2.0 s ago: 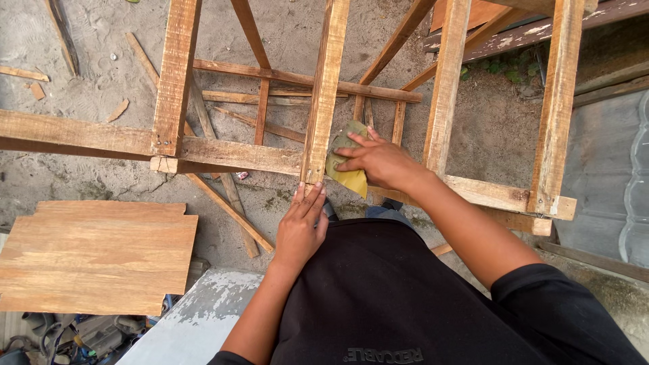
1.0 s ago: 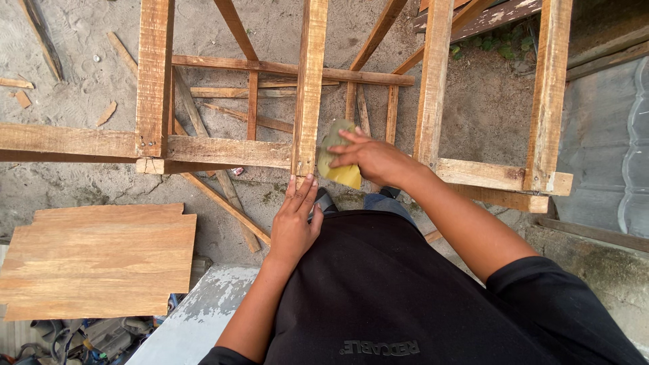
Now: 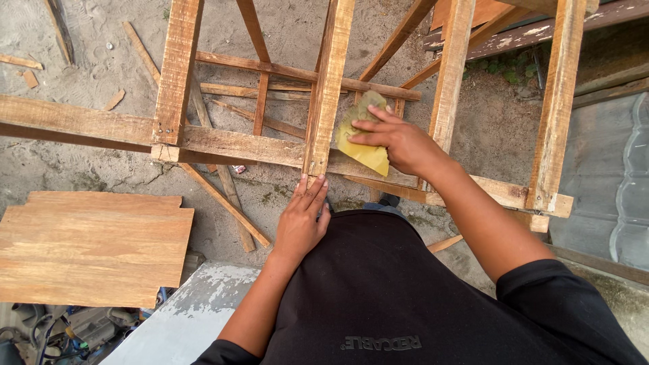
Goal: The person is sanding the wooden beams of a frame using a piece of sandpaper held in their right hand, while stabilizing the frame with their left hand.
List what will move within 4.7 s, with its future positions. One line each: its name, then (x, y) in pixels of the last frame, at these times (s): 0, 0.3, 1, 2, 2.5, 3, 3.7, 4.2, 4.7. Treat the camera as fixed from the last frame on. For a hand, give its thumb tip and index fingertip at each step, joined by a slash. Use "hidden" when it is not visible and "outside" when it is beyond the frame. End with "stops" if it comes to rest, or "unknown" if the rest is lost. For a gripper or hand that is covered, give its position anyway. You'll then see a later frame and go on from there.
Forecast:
yellow and dark grey sandpaper sheet: (364, 133) (348, 114) (339, 130) (325, 144) (339, 92) (345, 116) (357, 103) (349, 119) (338, 115)
left hand: (325, 204)/(326, 184) (327, 210)/(325, 188) (327, 214)/(326, 201) (341, 212)/(341, 197) (343, 212)/(343, 198) (342, 212)/(344, 199) (345, 209)/(345, 199) (343, 210)/(343, 198) (337, 209)/(336, 198)
right hand: (374, 143)/(340, 145) (350, 139)/(326, 131) (347, 141)/(322, 139) (335, 146)/(319, 148) (350, 119)/(330, 111) (352, 126)/(327, 120) (362, 124)/(340, 110) (356, 130)/(331, 122) (350, 120)/(329, 111)

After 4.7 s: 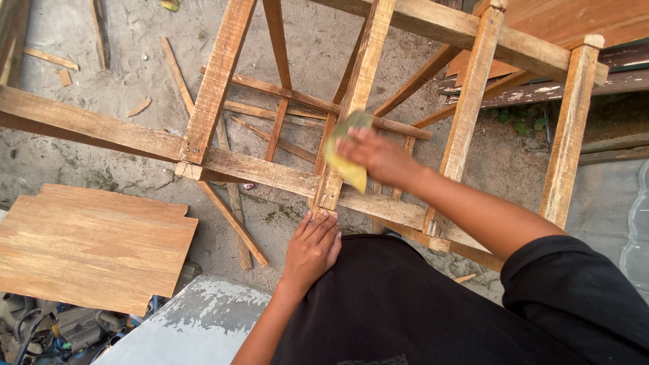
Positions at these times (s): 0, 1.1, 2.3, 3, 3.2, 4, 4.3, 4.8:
yellow and dark grey sandpaper sheet: (347, 148) (346, 163) (338, 161) (337, 153) (335, 155) (347, 133) (348, 136) (336, 175)
left hand: (337, 235)/(337, 224) (343, 230)/(340, 224) (339, 238)/(338, 226) (334, 237)/(334, 224) (334, 232)/(335, 219) (349, 235)/(341, 216) (349, 244)/(336, 218) (335, 239)/(332, 216)
right hand: (357, 154)/(339, 144) (364, 156)/(332, 156) (346, 171)/(326, 158) (346, 166)/(326, 148) (342, 165)/(323, 151) (351, 153)/(329, 138) (352, 162)/(327, 145) (350, 168)/(327, 163)

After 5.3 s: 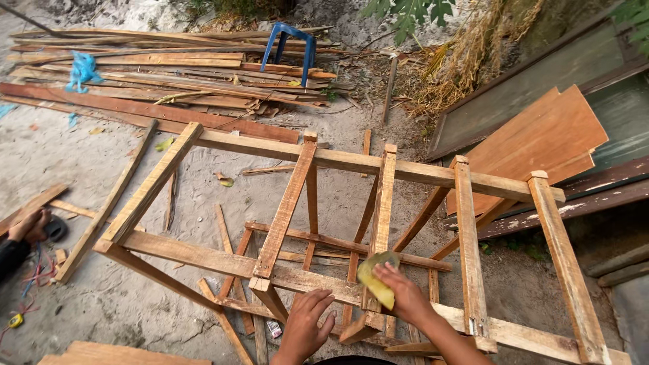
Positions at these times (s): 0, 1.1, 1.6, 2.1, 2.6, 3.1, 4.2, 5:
yellow and dark grey sandpaper sheet: (378, 278) (329, 286) (308, 289) (292, 291) (333, 280) (337, 293) (310, 282) (294, 276)
left hand: (334, 315)/(333, 298) (282, 308)/(276, 280) (282, 307)/(276, 279) (273, 310)/(269, 281) (275, 310)/(269, 281) (278, 309)/(272, 281) (270, 306)/(271, 281) (267, 307)/(268, 279)
right hand: (378, 301)/(367, 272) (337, 292)/(321, 272) (324, 289)/(302, 273) (301, 293)/(283, 280) (330, 294)/(317, 278) (337, 309)/(327, 285) (315, 291)/(298, 280) (302, 285)/(280, 277)

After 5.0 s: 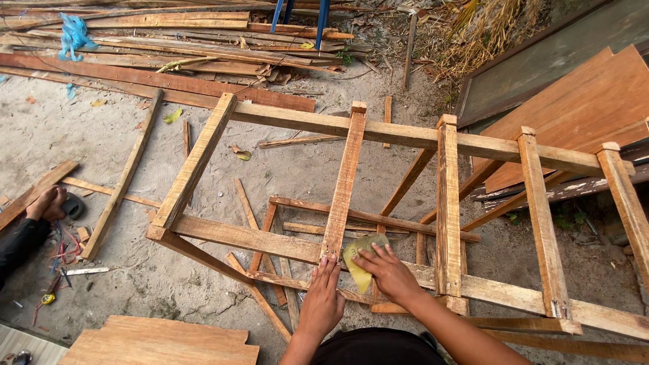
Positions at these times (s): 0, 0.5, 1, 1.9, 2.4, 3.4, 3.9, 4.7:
yellow and dark grey sandpaper sheet: (363, 260) (372, 235) (340, 232) (344, 217) (341, 215) (358, 192) (353, 217) (344, 230)
left hand: (336, 291)/(335, 263) (337, 293)/(335, 264) (339, 299)/(333, 268) (341, 302)/(334, 268) stops
right hand: (372, 269)/(348, 260) (370, 254)/(356, 235) (348, 239)/(328, 231) (355, 230)/(328, 224) (357, 225)/(334, 207) (347, 193)/(350, 213) (344, 211)/(352, 232) (342, 241)/(342, 240)

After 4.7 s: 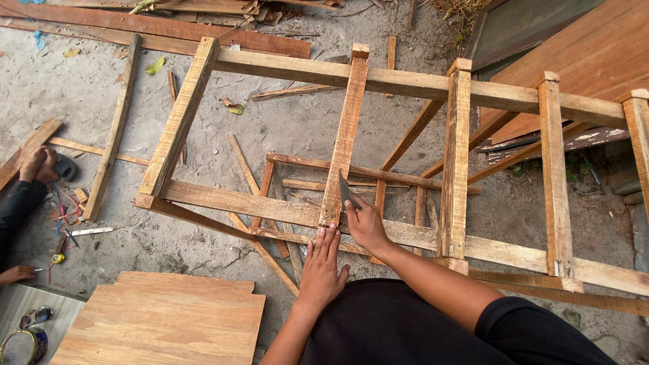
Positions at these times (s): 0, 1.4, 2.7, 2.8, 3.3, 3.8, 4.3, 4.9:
yellow and dark grey sandpaper sheet: (346, 192) (340, 181) (345, 150) (339, 178) (355, 125) (346, 134) (347, 118) (351, 105)
right hand: (344, 203)/(343, 201) (344, 194)/(326, 184) (354, 168)/(335, 161) (352, 174)/(331, 172) (362, 142)/(345, 133) (349, 145)/(332, 134) (343, 142)/(324, 129) (351, 124)/(331, 116)

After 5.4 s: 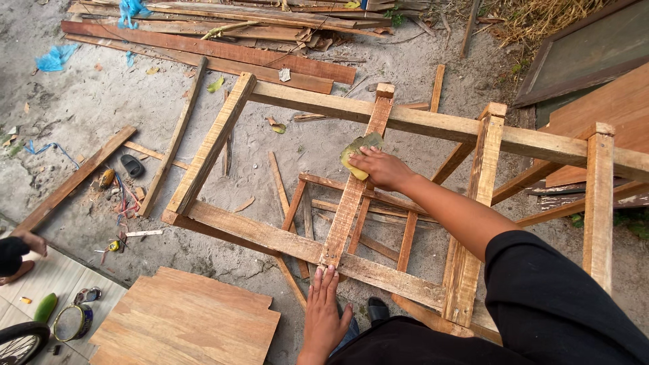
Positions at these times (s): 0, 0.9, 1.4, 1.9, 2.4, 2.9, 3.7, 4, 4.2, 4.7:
yellow and dark grey sandpaper sheet: (360, 155) (364, 131) (370, 123) (368, 124) (357, 180) (372, 178) (377, 201) (372, 197) (366, 210) (364, 217)
right hand: (357, 166)/(349, 151) (359, 146)/(353, 127) (363, 143)/(348, 125) (364, 136)/(361, 126) (364, 177)/(348, 172) (370, 200)/(355, 184) (377, 190)/(371, 194) (367, 185)/(357, 189) (363, 191)/(352, 194) (367, 198)/(365, 203)

